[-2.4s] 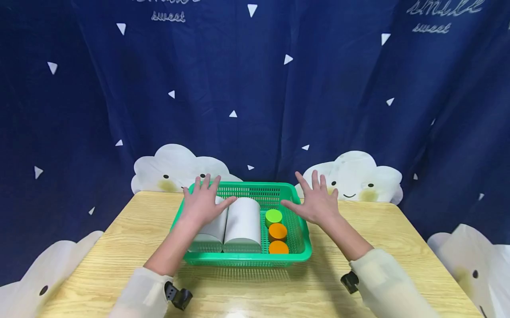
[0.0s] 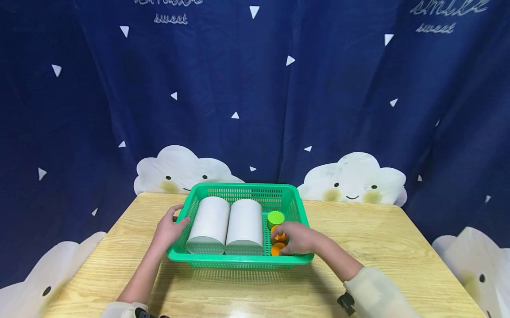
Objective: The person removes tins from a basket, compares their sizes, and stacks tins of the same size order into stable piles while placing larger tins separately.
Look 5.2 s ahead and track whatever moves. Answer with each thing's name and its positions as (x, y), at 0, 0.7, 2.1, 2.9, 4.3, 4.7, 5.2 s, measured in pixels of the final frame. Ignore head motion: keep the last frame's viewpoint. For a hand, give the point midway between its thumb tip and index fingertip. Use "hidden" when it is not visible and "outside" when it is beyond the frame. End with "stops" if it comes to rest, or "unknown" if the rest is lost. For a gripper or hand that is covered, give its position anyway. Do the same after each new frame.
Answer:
orange round tin: (278, 250) (276, 250) (280, 237) (299, 216) (326, 215) (321, 218) (317, 221)
right hand: (279, 247) (281, 248) (282, 233) (297, 213) (326, 211) (322, 215) (317, 217)

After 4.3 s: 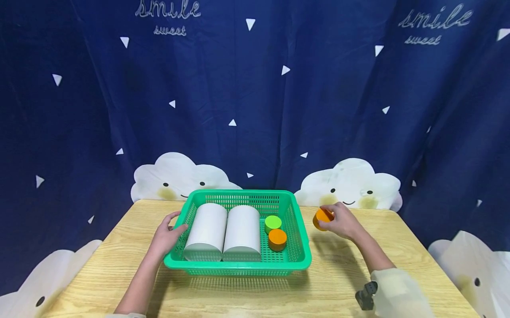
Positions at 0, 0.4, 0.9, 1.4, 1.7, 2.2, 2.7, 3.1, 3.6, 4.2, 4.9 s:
orange round tin: (322, 219) (317, 223) (314, 226) (313, 228) (312, 228) stops
right hand: (322, 215) (319, 220) (314, 222) (314, 224) (312, 225) (313, 223) (313, 221) (317, 215) (311, 209) (297, 214) (283, 224)

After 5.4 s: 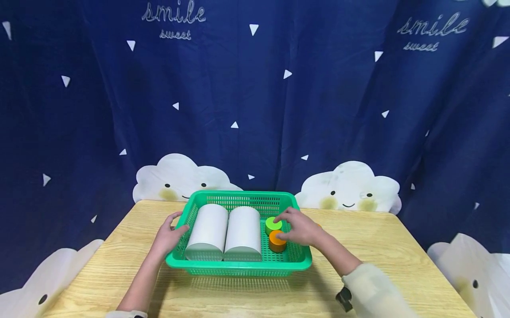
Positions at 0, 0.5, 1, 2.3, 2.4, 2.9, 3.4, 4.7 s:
orange round tin: (277, 241) (277, 241) (274, 238) (271, 240) (271, 240) (270, 241) (270, 241) (275, 231)
right hand: (278, 230) (272, 236) (270, 240) (271, 243) (270, 243) (269, 244) (268, 243) (274, 228)

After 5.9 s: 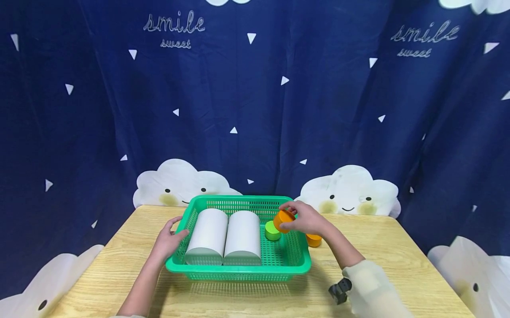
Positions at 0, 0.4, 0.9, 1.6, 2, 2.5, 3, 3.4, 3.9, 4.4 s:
orange round tin: (284, 221) (288, 220) (297, 219) (307, 220) (312, 223) (314, 224) (316, 226) stops
right hand: (282, 218) (286, 217) (295, 214) (305, 216) (310, 217) (314, 220) (315, 221) (316, 222) (315, 225) (313, 227)

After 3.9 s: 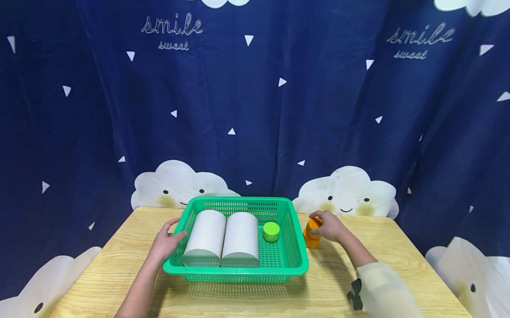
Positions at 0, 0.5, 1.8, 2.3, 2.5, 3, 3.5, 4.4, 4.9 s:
right hand: (313, 226) (311, 228) (310, 226) (311, 218) (309, 215) (302, 212) (289, 215) (274, 221) (267, 225)

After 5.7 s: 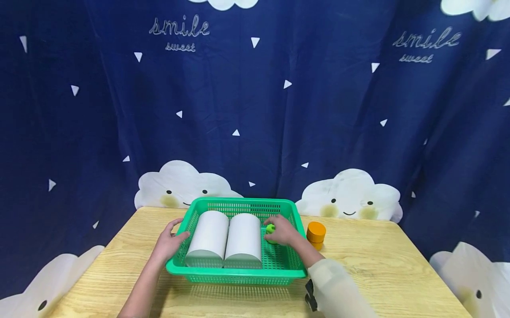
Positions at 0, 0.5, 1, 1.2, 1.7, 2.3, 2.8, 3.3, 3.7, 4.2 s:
lime green round tin: (271, 230) (270, 231) (270, 233) (269, 234) (268, 236) (267, 233) (271, 229) (275, 225) (279, 221) (283, 219)
right hand: (266, 231) (268, 234) (269, 235) (269, 235) (270, 237) (269, 232) (273, 227) (275, 223) (279, 219) (283, 217)

